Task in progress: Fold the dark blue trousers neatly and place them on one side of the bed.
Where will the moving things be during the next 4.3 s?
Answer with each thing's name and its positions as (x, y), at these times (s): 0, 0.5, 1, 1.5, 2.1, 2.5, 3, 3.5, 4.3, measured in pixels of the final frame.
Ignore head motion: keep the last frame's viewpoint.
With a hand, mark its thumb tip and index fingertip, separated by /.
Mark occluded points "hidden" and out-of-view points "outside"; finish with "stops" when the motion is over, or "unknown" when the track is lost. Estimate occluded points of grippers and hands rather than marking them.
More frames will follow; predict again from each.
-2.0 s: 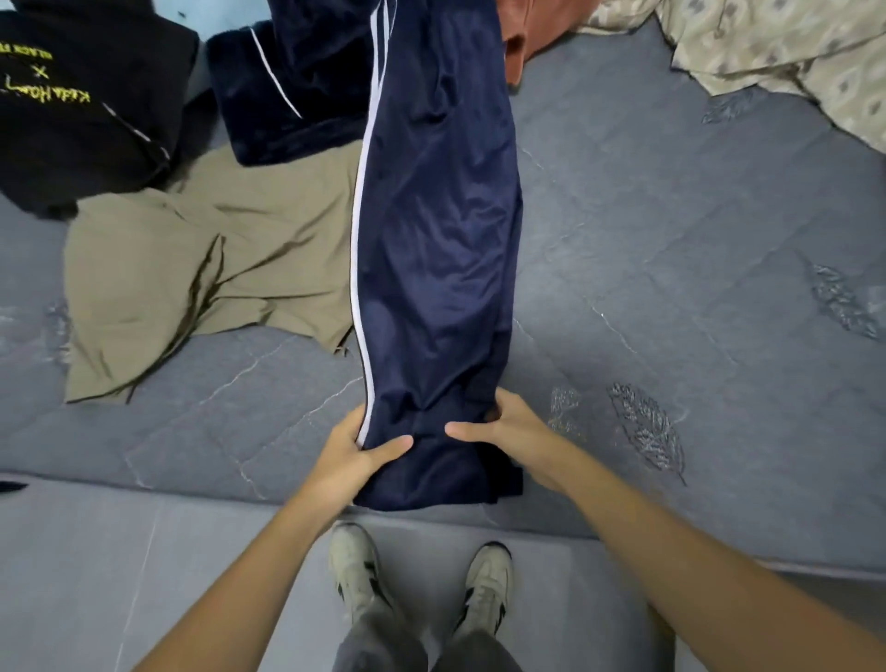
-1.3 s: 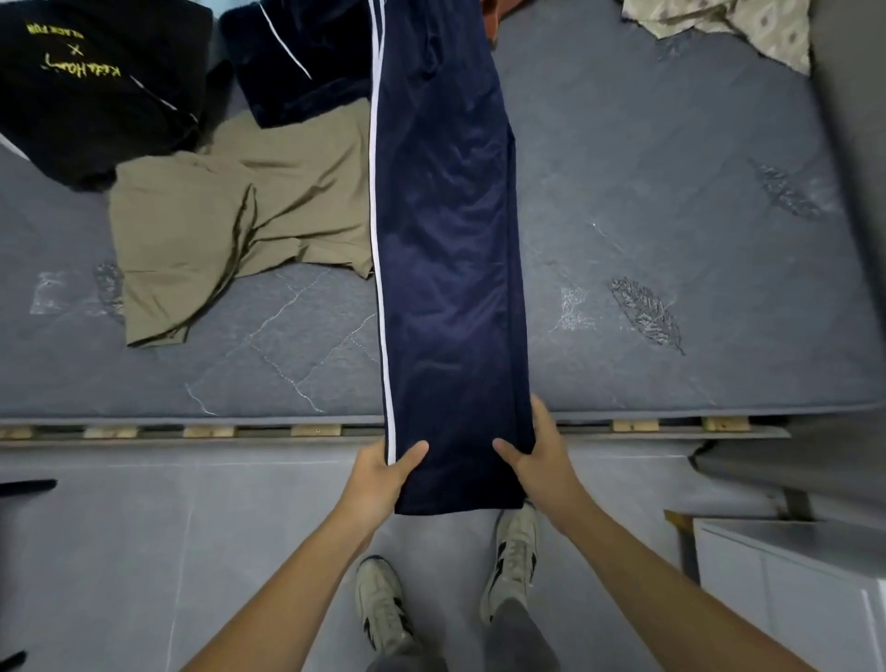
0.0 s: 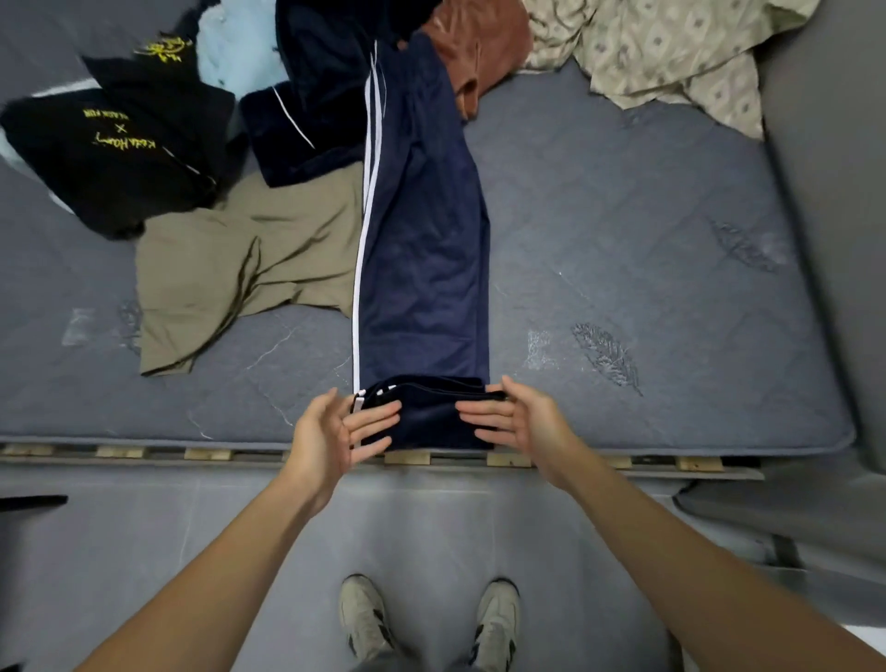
dark blue trousers with white stripes: (424, 270) (418, 238) (414, 159) (414, 156) (416, 179) (423, 300) (425, 326) (423, 289) (424, 251)
left hand: (344, 392)/(370, 401) (362, 220)/(371, 226) (350, 29)/(365, 46) (382, 217)/(367, 210) (373, 274)/(350, 260) (371, 442)/(376, 415) (376, 461)/(378, 444) (365, 281)/(368, 284) (404, 239)/(396, 244)
right hand: (500, 377)/(481, 391) (480, 218)/(466, 231) (449, 30)/(438, 42) (445, 205)/(468, 198) (474, 285)/(484, 232) (499, 444)/(477, 414) (508, 448)/(499, 431) (477, 277)/(481, 278) (436, 251)/(447, 248)

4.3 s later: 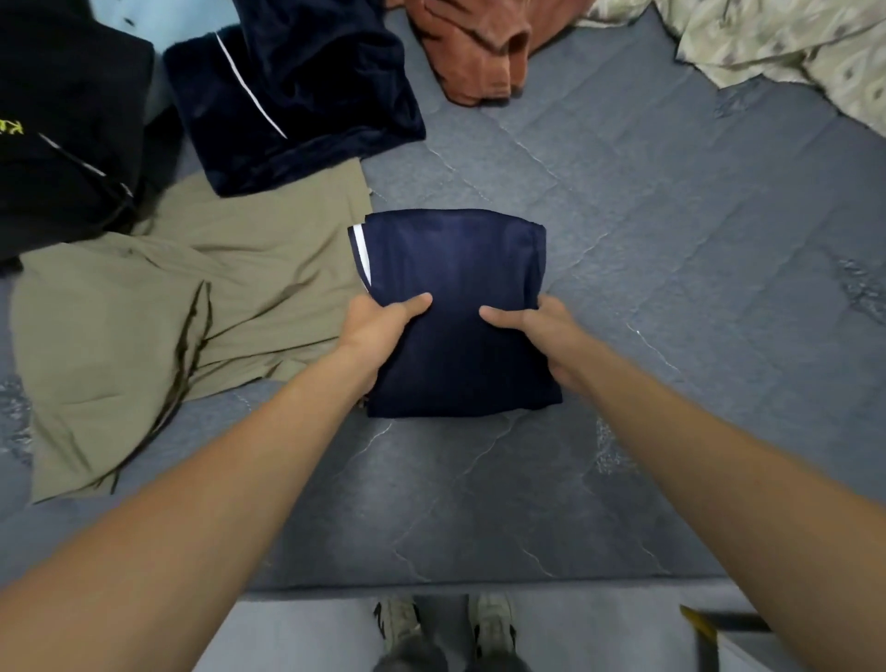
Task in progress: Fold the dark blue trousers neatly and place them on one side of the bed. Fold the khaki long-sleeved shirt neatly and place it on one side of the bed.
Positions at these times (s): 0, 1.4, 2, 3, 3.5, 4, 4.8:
dark blue trousers with white stripes: (457, 312) hidden outside outside outside outside hidden

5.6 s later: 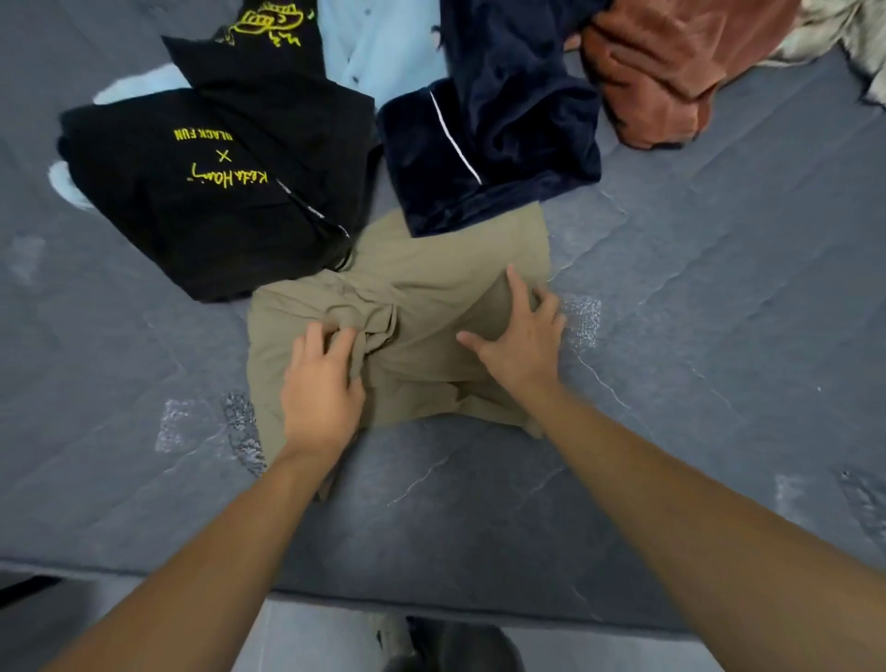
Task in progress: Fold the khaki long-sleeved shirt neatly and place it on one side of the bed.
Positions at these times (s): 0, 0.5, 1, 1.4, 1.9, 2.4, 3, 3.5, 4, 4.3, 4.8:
khaki long-sleeved shirt: (408, 326) (409, 340) (708, 341) outside (848, 341) (713, 345) (708, 345) (752, 376) (721, 363) (670, 349) (598, 380)
left hand: (345, 379)/(353, 335) (316, 358)/(320, 347) (671, 373)/(679, 364) (844, 384)/(844, 372) (705, 358)/(712, 337) (468, 345)/(483, 347) (523, 365)/(514, 361) (614, 497)/(613, 502) (548, 447)/(509, 451) (510, 413)/(506, 414) (405, 364)/(418, 363)
right hand: (457, 334)/(515, 265) (497, 335)/(502, 328) (801, 381)/(806, 375) outside (813, 393)/(836, 328) (702, 372)/(723, 305) (618, 351)/(624, 346) (708, 461)/(720, 462) (703, 422)/(709, 427) (549, 360)/(537, 314) (495, 273)/(493, 262)

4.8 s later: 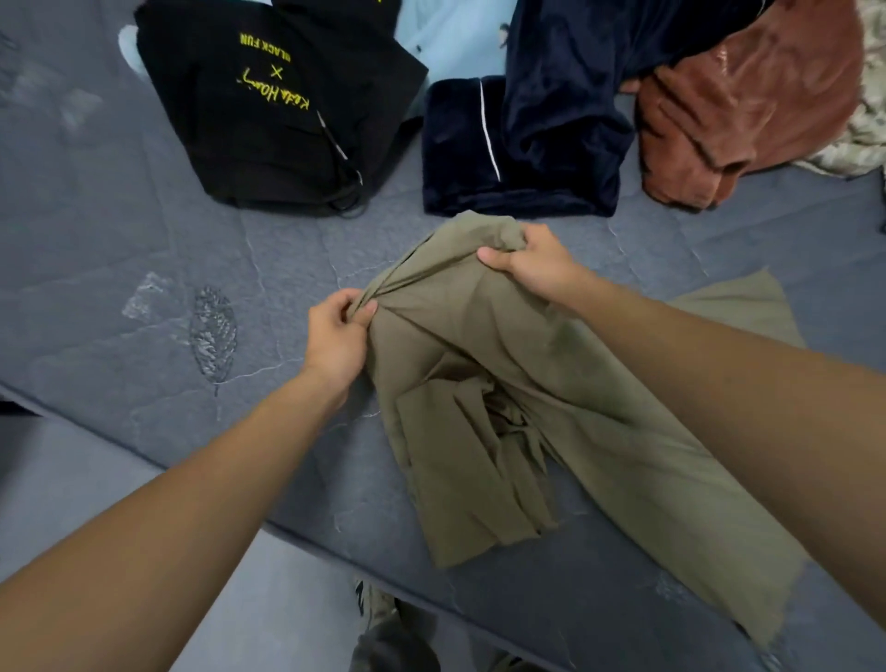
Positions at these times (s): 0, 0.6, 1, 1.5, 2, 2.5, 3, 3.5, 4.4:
khaki long-sleeved shirt: (540, 388) (572, 385) (785, 277) hidden hidden hidden hidden hidden hidden
left hand: (369, 308)/(380, 310) (480, 259)/(475, 259) (627, 71)/(638, 72) unknown
right hand: (478, 254)/(482, 247) (550, 247)/(552, 221) (845, 18)/outside unknown

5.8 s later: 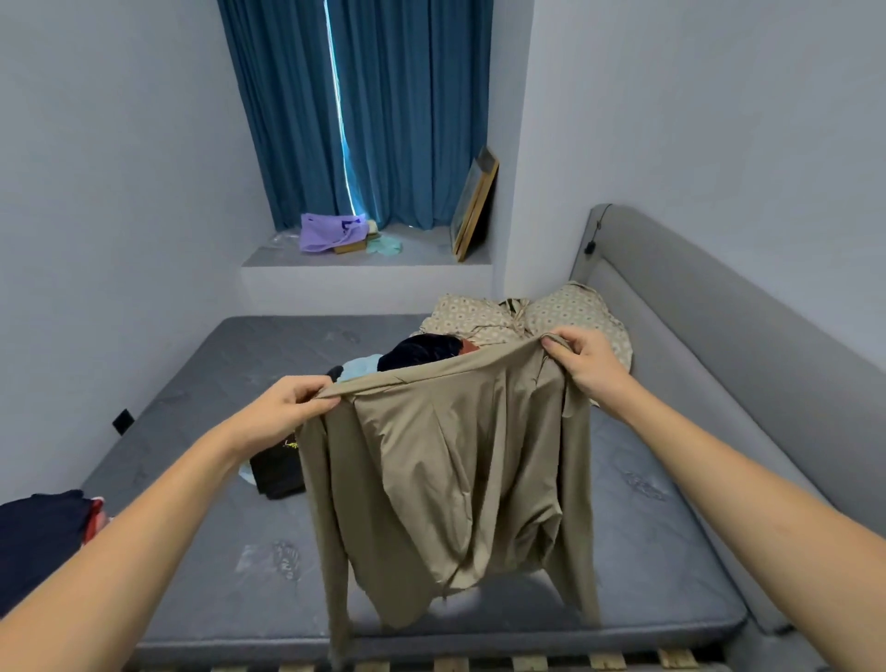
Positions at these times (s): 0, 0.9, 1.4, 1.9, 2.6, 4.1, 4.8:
khaki long-sleeved shirt: (450, 485) (414, 441) (408, 465) (424, 467) (440, 479) (469, 475) (478, 471)
left hand: (343, 394)/(329, 415) (354, 385)/(357, 387) (361, 407)/(360, 413) (424, 419)/(426, 405) (469, 429)/(465, 422) (515, 447)/(514, 445) (538, 449)/(531, 447)
right hand: (543, 341)/(539, 356) (462, 372)/(465, 380) (442, 399)/(445, 404) (450, 407)/(454, 412) (483, 442)/(482, 445) (528, 463)/(528, 465) (548, 453)/(551, 461)

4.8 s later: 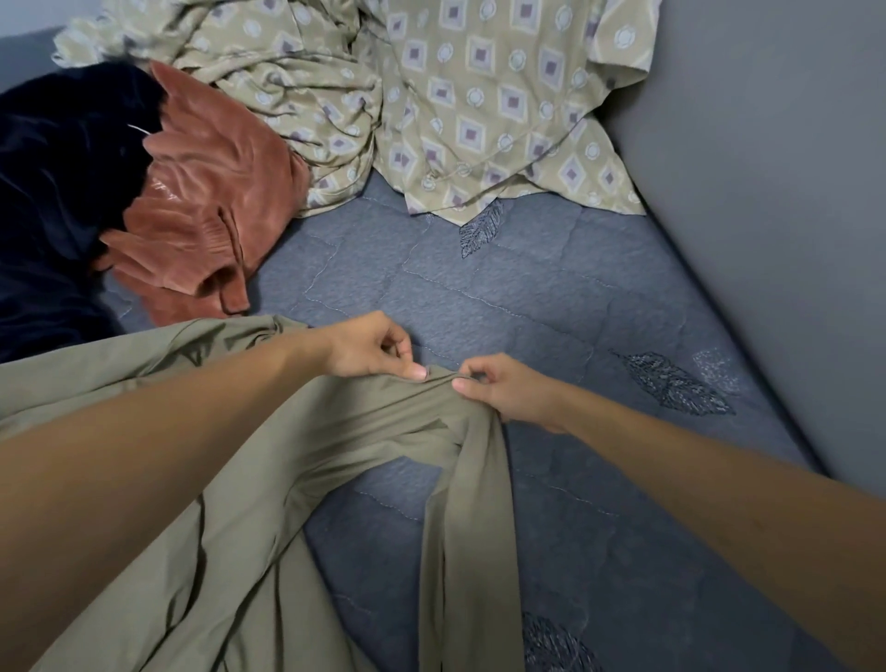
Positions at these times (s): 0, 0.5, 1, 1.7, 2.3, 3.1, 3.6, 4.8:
khaki long-sleeved shirt: (249, 520) (269, 506) (288, 511) (323, 494) (345, 472) (151, 586) outside outside
left hand: (423, 376)/(403, 375) (471, 379)/(444, 380) (514, 400)/(491, 396) (553, 361)/(542, 372) (539, 355)/(541, 356) (215, 375)/(206, 334) outside outside
right hand: (453, 381)/(462, 399) (494, 397)/(505, 412) (543, 409)/(556, 414) (620, 392)/(657, 407) (652, 399)/(668, 403) (292, 403)/(289, 353) outside outside

